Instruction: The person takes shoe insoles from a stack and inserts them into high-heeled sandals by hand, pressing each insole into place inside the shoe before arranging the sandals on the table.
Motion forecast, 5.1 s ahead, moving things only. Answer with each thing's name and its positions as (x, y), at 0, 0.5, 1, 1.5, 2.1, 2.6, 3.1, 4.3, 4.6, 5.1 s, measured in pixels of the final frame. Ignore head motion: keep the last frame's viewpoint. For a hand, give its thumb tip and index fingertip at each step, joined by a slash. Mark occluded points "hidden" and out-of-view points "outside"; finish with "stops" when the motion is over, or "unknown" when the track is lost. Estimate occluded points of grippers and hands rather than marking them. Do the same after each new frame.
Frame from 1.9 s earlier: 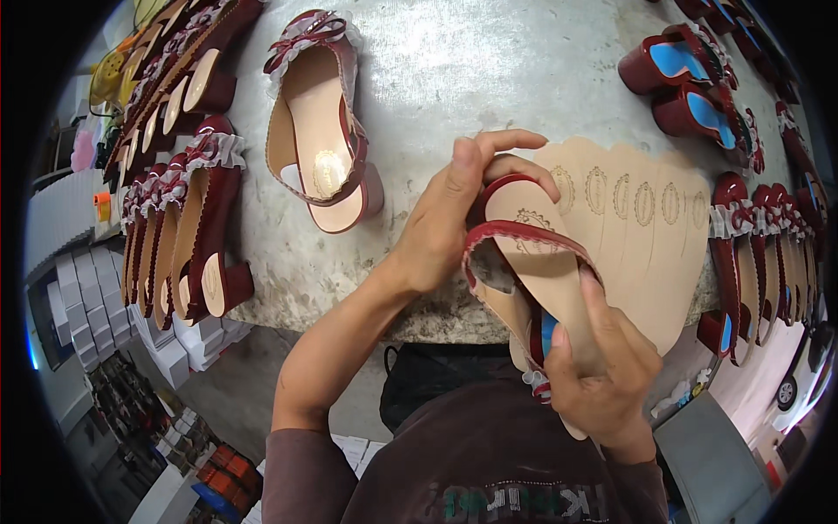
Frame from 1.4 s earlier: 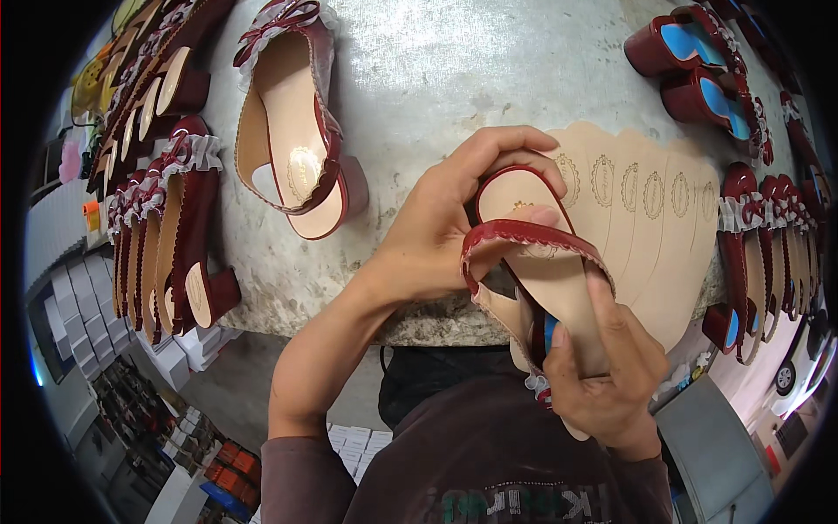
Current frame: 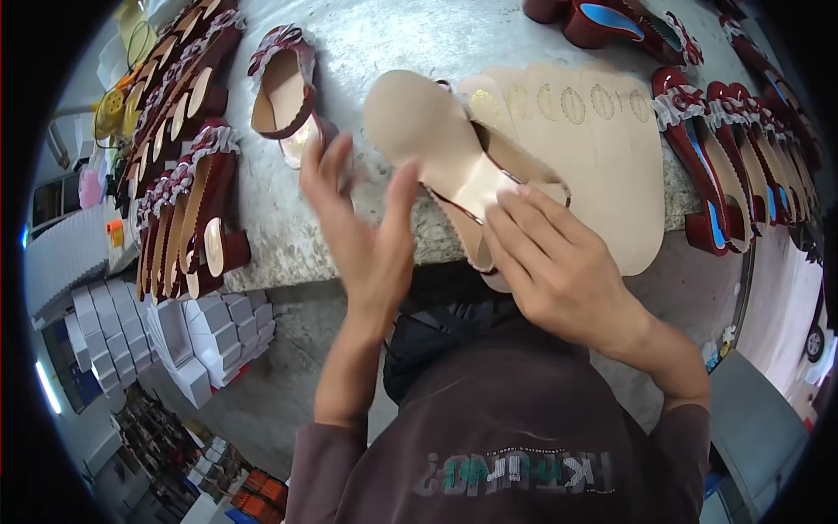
red bow sandal with lace trim: (482, 190) (489, 180) (482, 172) (474, 165) (459, 256) (446, 214) (430, 222) (434, 223) (442, 221) (441, 221)
beige insole with gold emblem: (458, 164) (472, 171) (470, 178) (475, 216) (484, 294) (465, 239) (438, 236) (449, 240) stops
left hand: (404, 171)/(363, 143) (406, 140)/(425, 91) (399, 154)/(448, 126) (410, 141)/(443, 105) (386, 161)/(411, 123) (372, 112)/(392, 110) (365, 141)/(387, 137) (382, 140)/(398, 139) stops
right hand: (517, 265)/(506, 233) (444, 295)/(457, 192) (409, 268)/(449, 162) (384, 219)/(417, 137) (522, 252)/(538, 199) (492, 219)/(486, 183) (455, 192)/(445, 186) (466, 194)/(461, 184) (461, 187)/(459, 176) (457, 197)/(457, 188)

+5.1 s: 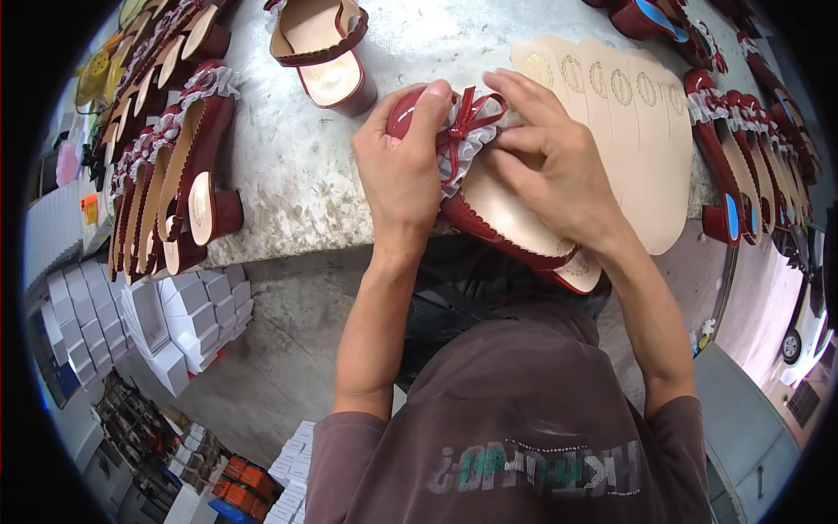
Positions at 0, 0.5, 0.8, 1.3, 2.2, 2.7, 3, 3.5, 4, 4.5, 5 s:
red bow sandal with lace trim: (491, 183) (489, 174) (485, 178) (482, 170) (500, 174) (522, 81) outside outside stops
red bow sandal with lace trim: (325, 46) (325, 46) (325, 46) (325, 46) (325, 46) (325, 46) outside outside stops
beige insole with gold emblem: (504, 206) (499, 200) (502, 204) (496, 200) (512, 197) (540, 99) outside outside stops
beige insole with gold emblem: hidden hidden hidden hidden hidden hidden hidden hidden (642, 300) (646, 314) (718, 304)
left hand: (439, 83)/(442, 93) (443, 85)/(446, 91) (443, 87)/(445, 93) (444, 83)/(447, 90) (444, 78)/(449, 85) (352, 106)/(256, 99) (355, 38)/(289, 6) (575, 100)/(591, 66) (581, 91)/(589, 61) (712, 270)/(730, 185) outside
right hand: (504, 160)/(502, 151) (504, 153)/(498, 147) (516, 162)/(512, 144) (503, 156)/(507, 147) (510, 135)/(508, 92) (561, 222)/(590, 155) (377, 27)/outside (636, 81)/(640, 74) (639, 387)/(643, 382) (616, 322)/(649, 297) (696, 343)/(703, 271)

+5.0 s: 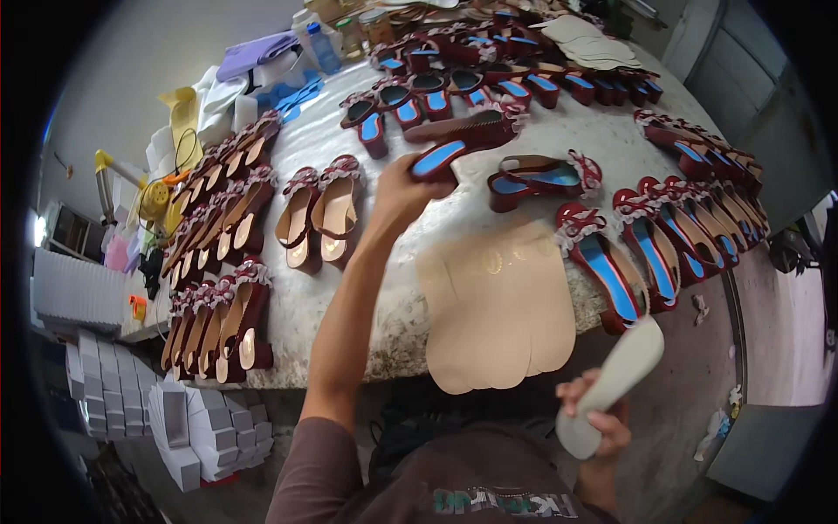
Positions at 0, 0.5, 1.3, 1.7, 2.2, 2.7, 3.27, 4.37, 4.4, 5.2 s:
red bow sandal with lace trim: (461, 138) (370, 341) (362, 331) (372, 334) (384, 346) (392, 339) (396, 328) (401, 237) (393, 239) (370, 216)
beige insole with gold emblem: (613, 384) (462, 390) (398, 343) (385, 339) (394, 348) (380, 323) (389, 317) (401, 240) (391, 242) (371, 222)
left hand: (442, 198)/(431, 173) (349, 321)/(369, 292) (331, 291)/(378, 283) (360, 293)/(378, 286) (363, 307)/(365, 289) (378, 362)/(365, 341) (362, 317)/(379, 284) (360, 312)/(344, 276) (379, 317)/(359, 273) (397, 267)/(354, 235)
right hand: (596, 422)/(591, 364) (486, 418)/(472, 371) (421, 372)/(412, 329) (423, 402)/(418, 359) (401, 426)/(416, 367) (431, 390)/(411, 356) (378, 410)/(389, 330) (406, 305)/(407, 277) (401, 302)/(400, 274) (440, 267)/(430, 239)

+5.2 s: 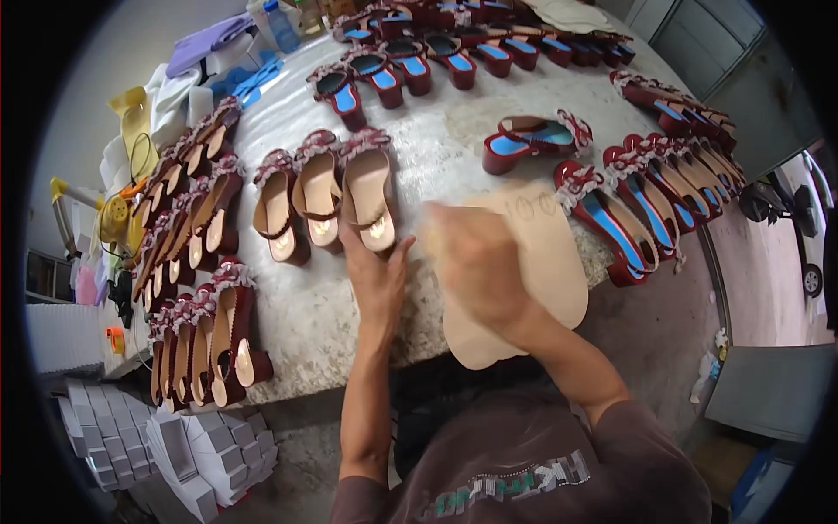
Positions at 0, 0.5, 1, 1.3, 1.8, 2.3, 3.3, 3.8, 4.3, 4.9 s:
red bow sandal with lace trim: (368, 190) (370, 214) stops
red bow sandal with lace trim: (537, 140) (537, 140) (537, 140) (537, 140) (488, 223) (367, 334) (400, 333) (394, 330) (409, 334) (397, 337)
beige insole with gold emblem: (369, 196) (373, 216) stops
beige insole with gold emblem: hidden hidden (528, 335) (621, 414) (598, 369) (424, 417) (429, 345) (414, 330) (399, 327) (391, 332)
left hand: (402, 243)/(353, 212) (468, 233)/(469, 205) (465, 233)/(465, 204) (523, 202)/(495, 153) (436, 269)/(410, 224) (408, 431)/(387, 373) (304, 302)/(356, 268) (296, 306)/(359, 267) (353, 290)/(362, 272) (356, 307)/(339, 282)
right hand: (454, 237)/(442, 208) (500, 203)/(501, 201) (532, 397)/(521, 386) (718, 460)/(709, 471) (625, 391)/(622, 377) (454, 432)/(453, 419) (455, 366)/(438, 321) (433, 352)/(418, 312) (432, 374)/(417, 332) (421, 428)/(418, 344)

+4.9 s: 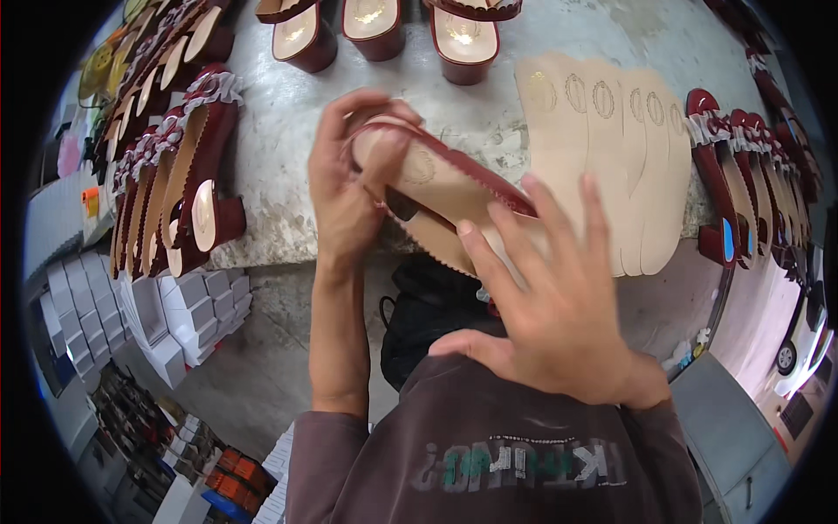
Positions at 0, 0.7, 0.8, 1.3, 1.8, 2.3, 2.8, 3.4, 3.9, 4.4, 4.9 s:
red bow sandal with lace trim: (445, 203) (420, 168) (413, 165) (410, 164) (421, 165) (445, 200) (433, 201) (467, 192) (459, 201) (456, 199) (462, 205)
beige insole with gold emblem: (452, 199) (462, 169) (458, 194) (400, 157) (417, 165) (451, 214) (440, 214) (475, 202) (482, 228) (473, 219) (467, 214)
left hand: (402, 143)/(379, 100) (368, 159)/(313, 109) (359, 167)/(323, 107) (354, 155)/(399, 110) (368, 150)/(372, 104) (320, 110)/(331, 91) (339, 117)/(348, 91) (359, 92)/(370, 76) (376, 106)/(384, 96) (399, 90)/(409, 84) (389, 111)/(401, 100)
right hand: (454, 357)/(491, 231) (466, 262)/(444, 211) (452, 262)/(420, 206) (369, 299)/(399, 173) (421, 277)/(432, 191) (505, 202)/(513, 84) (415, 134)/(424, 126) (433, 162)/(432, 124) (432, 194)/(414, 167) (441, 184)/(421, 158) (461, 225)/(424, 195)

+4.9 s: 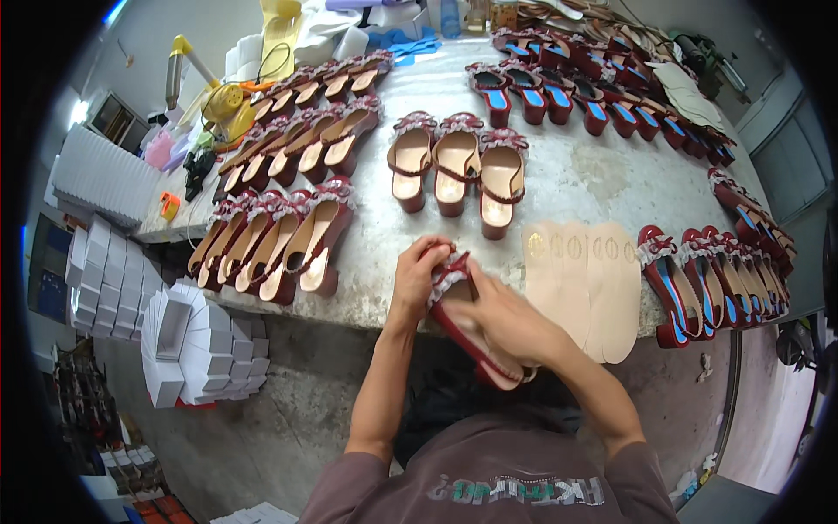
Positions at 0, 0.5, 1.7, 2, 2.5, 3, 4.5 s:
red bow sandal with lace trim: (456, 162) (456, 162) (456, 162) (456, 162) (456, 162) (453, 159) (436, 57)
red bow sandal with lace trim: (411, 161) (411, 161) (411, 161) (411, 161) (412, 153) (410, 153) (402, 63)
red bow sandal with lace trim: (501, 181) (501, 181) (501, 181) (501, 181) (501, 181) (499, 178) (468, 57)
red bow sandal with lace trim: (474, 321) (568, 240) (562, 249) (562, 249) (571, 243) (545, 189) (504, 115)
beige insole with gold emblem: (453, 168) (453, 168) (453, 168) (453, 168) (453, 168) (451, 164) (435, 60)
beige insole with gold emblem: (499, 187) (499, 187) (499, 187) (499, 187) (499, 187) (497, 186) (467, 57)
beige insole with gold emblem: (477, 327) (568, 248) (560, 260) (560, 260) (569, 250) (544, 193) (504, 116)
pair of red sandals with blue footbeds: (508, 92) (508, 92) (688, 143) (708, 205) stops
left hand: (440, 250)/(447, 246) (403, 136)/(390, 138) (375, 176)/(385, 161) (377, 172)/(377, 160) (437, 168)/(392, 146) (444, 168)/(395, 146) (473, 87)/(461, 57)
right hand: (473, 326)/(452, 303) (579, 263)/(592, 237) (711, 138)/(714, 143) (714, 197)/(723, 191) (532, 318)/(583, 259) (528, 225)/(544, 199) (497, 139)/(501, 117)

